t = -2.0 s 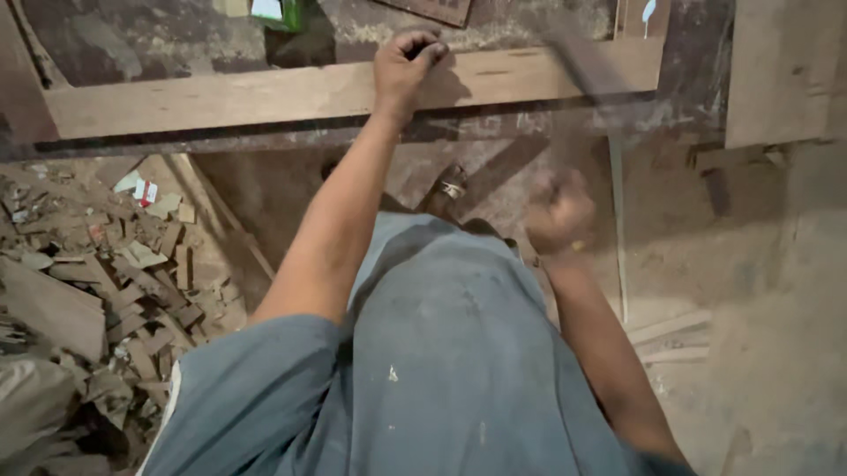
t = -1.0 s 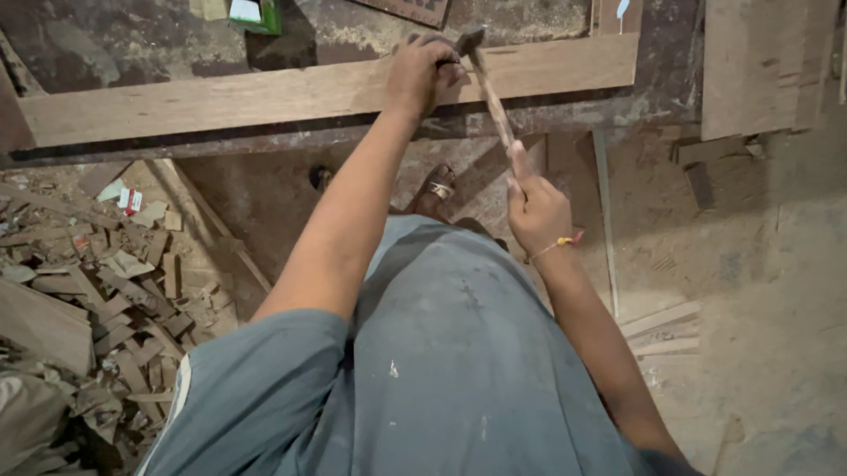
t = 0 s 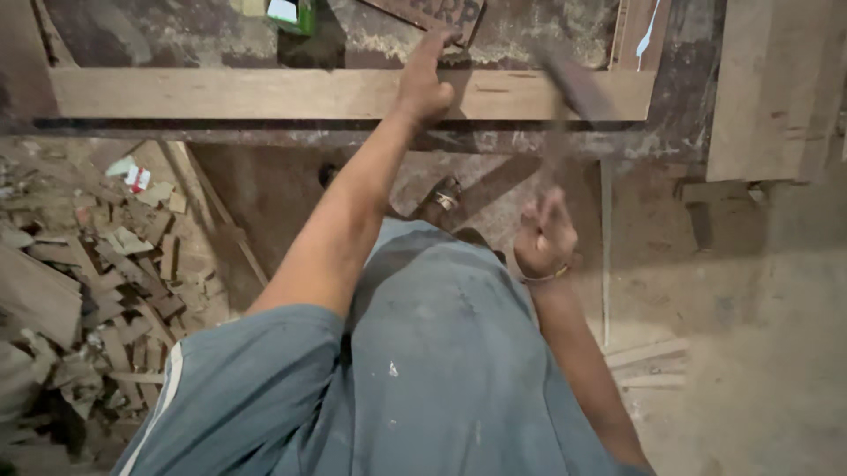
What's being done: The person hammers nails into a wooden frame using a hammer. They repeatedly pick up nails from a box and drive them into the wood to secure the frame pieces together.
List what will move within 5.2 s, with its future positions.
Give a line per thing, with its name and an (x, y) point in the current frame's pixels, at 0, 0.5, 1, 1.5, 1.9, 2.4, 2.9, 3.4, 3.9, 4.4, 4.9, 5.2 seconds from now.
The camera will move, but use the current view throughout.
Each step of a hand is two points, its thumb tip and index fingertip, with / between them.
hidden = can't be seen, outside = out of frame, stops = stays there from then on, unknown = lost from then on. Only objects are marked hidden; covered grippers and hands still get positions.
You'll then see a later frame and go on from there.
hammer with wooden handle: (557, 132) (497, 135) (511, 126) (512, 118) (523, 109) (562, 168) (567, 176) (550, 177) (607, 189) (599, 189) (542, 139) (533, 116)
green cardboard nail box: (285, 12) (285, 12) (285, 12) (285, 12) (285, 12) outside (307, 22) outside outside stops
left hand: (441, 79)/(454, 36) (442, 79)/(449, 34) (434, 75)/(449, 30) (439, 65)/(444, 27) (434, 75)/(438, 39) (275, 9)/outside (301, 26)/(298, 20) (520, 3)/outside (480, 48)/(481, 47) (517, 85)/(517, 76) (487, 77)/(486, 68) (484, 81)/(484, 73)
right hand: (531, 211)/(555, 196) (484, 208)/(504, 177) (517, 210)/(515, 184) (522, 193)/(527, 157) (520, 188)/(543, 157) (541, 220)/(546, 227) (546, 224)/(550, 227) (556, 236)/(568, 227) (579, 246)/(588, 260) (577, 232)/(585, 231) (553, 205)/(567, 204) (549, 184)/(566, 187)

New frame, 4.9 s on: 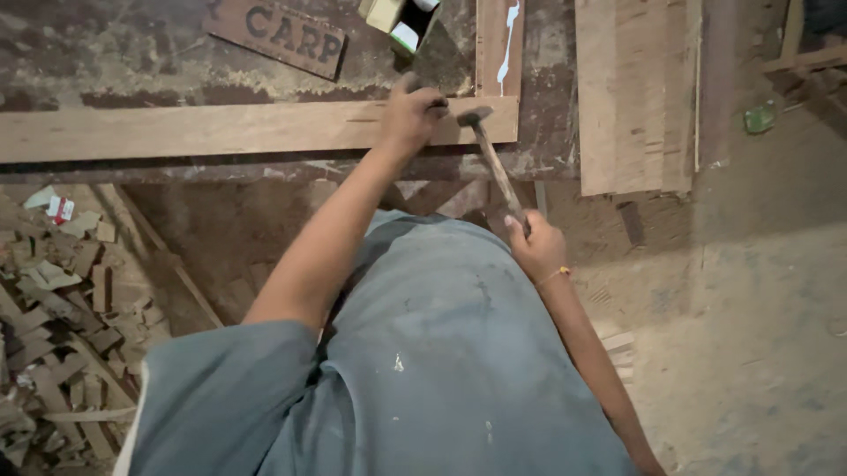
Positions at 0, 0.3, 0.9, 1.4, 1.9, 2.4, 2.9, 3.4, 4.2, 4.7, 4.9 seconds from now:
hammer with wooden handle: (494, 161) (484, 141) (487, 130) (547, 183) (474, 153) (499, 170) (482, 158) (530, 181) (518, 182) (534, 186) (535, 187)
left hand: (441, 107)/(440, 99) (439, 111)/(438, 104) (401, 89)/(416, 73) (406, 79)/(408, 77) (410, 76)/(406, 79) (440, 123)/(443, 118) (439, 129)/(446, 119) (427, 132)/(441, 111) (426, 100)/(424, 89) (211, 71)/(210, 69) (203, 91)/(196, 93)
right hand: (508, 219)/(520, 218) (503, 200)/(518, 203) (504, 194)/(515, 195) (510, 205)/(513, 206) (497, 201)/(506, 197) (505, 216)/(512, 216) (501, 207)/(517, 210) (515, 212)/(525, 214) (516, 223)/(532, 234) (531, 229)/(545, 238) (531, 230)/(544, 241)

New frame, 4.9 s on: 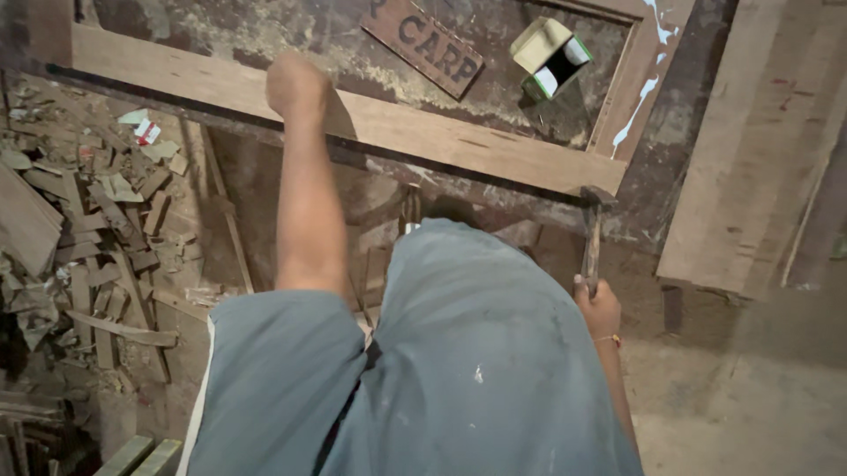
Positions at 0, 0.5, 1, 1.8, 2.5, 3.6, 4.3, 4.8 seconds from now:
hammer with wooden handle: (592, 238) (590, 239) (582, 227) (554, 201) (581, 213) (609, 220) (644, 181) (618, 164)
short wooden piece printed CARP on one side: (423, 45) (423, 45) (423, 45) (423, 45) (423, 45) (423, 45) (470, 56) (588, 103)
left hand: (310, 69)/(303, 69) (394, 98)/(414, 97) (448, 97)/(455, 75) (523, 158)/(531, 152) (508, 156)/(526, 127) (526, 169)/(543, 137) (442, 94)/(471, 43) (559, 86)/(569, 90)
right hand: (578, 279)/(586, 292) (576, 280)/(585, 292) (571, 271)/(575, 281) (564, 247)/(577, 254) (571, 249)/(580, 254) (584, 256)/(591, 271) (615, 209)/(645, 198) (568, 168)/(566, 156)

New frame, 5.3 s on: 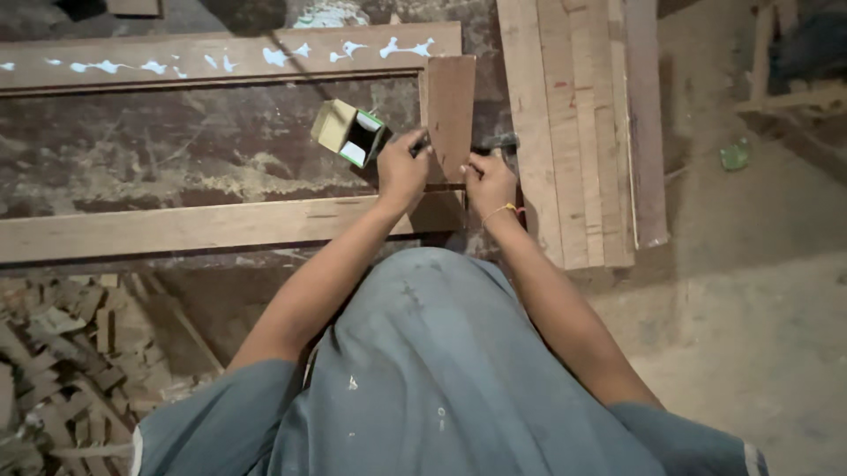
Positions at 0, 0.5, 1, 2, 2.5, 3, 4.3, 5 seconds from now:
hammer with wooden handle: (511, 185) (511, 185) (511, 185) (511, 185) (511, 185) (511, 185) (511, 185) (492, 174)
green cardboard nail box: (356, 136) (356, 136) (356, 136) (354, 103) (275, 130) (286, 131) (238, 113) (238, 113)
left hand: (430, 148)/(423, 129) (428, 146)/(423, 134) (428, 147)/(422, 139) (347, 119)/(345, 117) (271, 137)/(265, 125) (274, 140)/(274, 125) (350, 100)/(341, 96) (413, 91)/(411, 90)
right hand: (464, 168)/(467, 153) (461, 163)/(463, 155) (462, 161)/(468, 152) (462, 162)/(471, 156) (463, 164)/(470, 158) (465, 163)/(472, 157) (467, 166)/(473, 160) (476, 189)/(488, 168)

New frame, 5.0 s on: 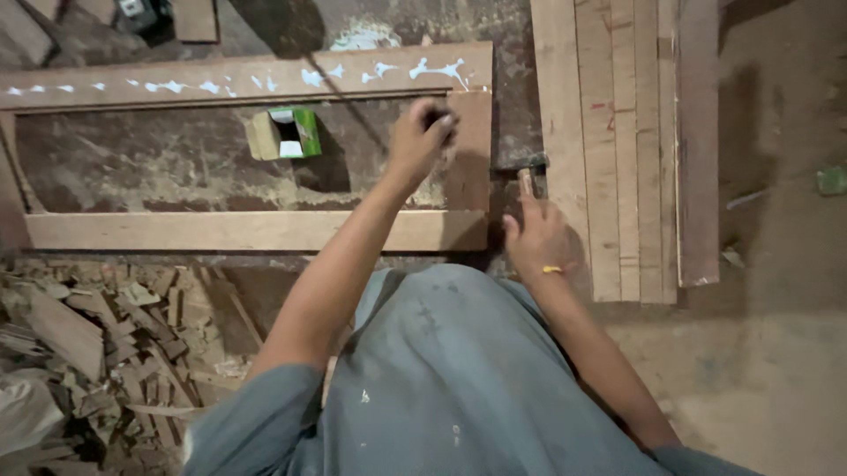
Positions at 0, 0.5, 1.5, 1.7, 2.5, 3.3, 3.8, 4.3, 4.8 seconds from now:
hammer with wooden handle: (529, 205) (532, 204) (516, 122) (508, 108) (500, 109) (518, 154) (491, 123) (508, 128) (506, 133)
left hand: (450, 120)/(449, 118) (472, 102)/(473, 95) (472, 101)/(471, 93) (461, 122)/(439, 109) (458, 137)/(440, 136) (486, 147)/(446, 142) (485, 151)/(441, 134) (487, 151)/(440, 143) (487, 150)/(447, 141)
right hand: (509, 222)/(524, 201) (531, 234)/(543, 218) (508, 163)/(523, 138) (488, 133)/(505, 126) (485, 136)/(502, 133) (526, 194)/(529, 153) (520, 183)/(499, 138) (517, 181)/(500, 144) (520, 189)/(519, 152)

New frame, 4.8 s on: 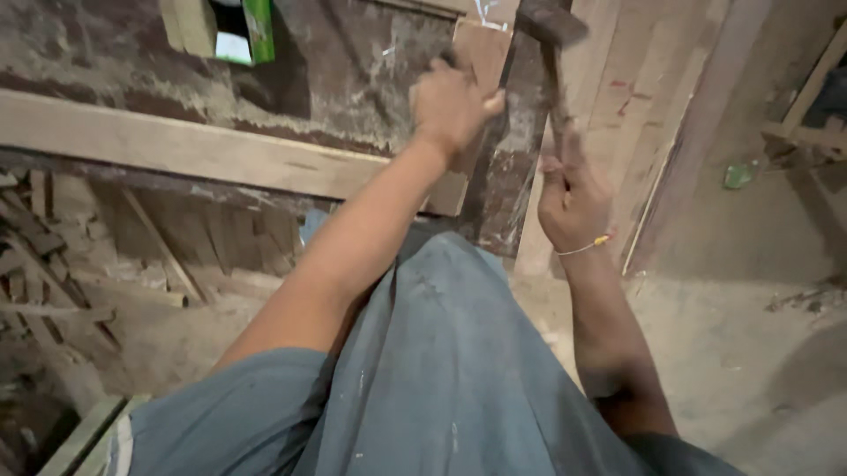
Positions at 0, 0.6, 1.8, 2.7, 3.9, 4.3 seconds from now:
hammer with wooden handle: (556, 90) (569, 102) (508, 100) (547, 86) (545, 92) (557, 88)
left hand: (506, 94)/(454, 70) (492, 114)/(443, 78) (517, 130)/(513, 125) (515, 141)/(502, 133) (509, 149)/(502, 137) (512, 154)/(503, 141)
right hand: (555, 160)/(578, 124) (549, 172)/(590, 136) (543, 178)/(533, 128) (570, 162)/(571, 116) (568, 171)/(566, 157) (567, 154)/(576, 116)

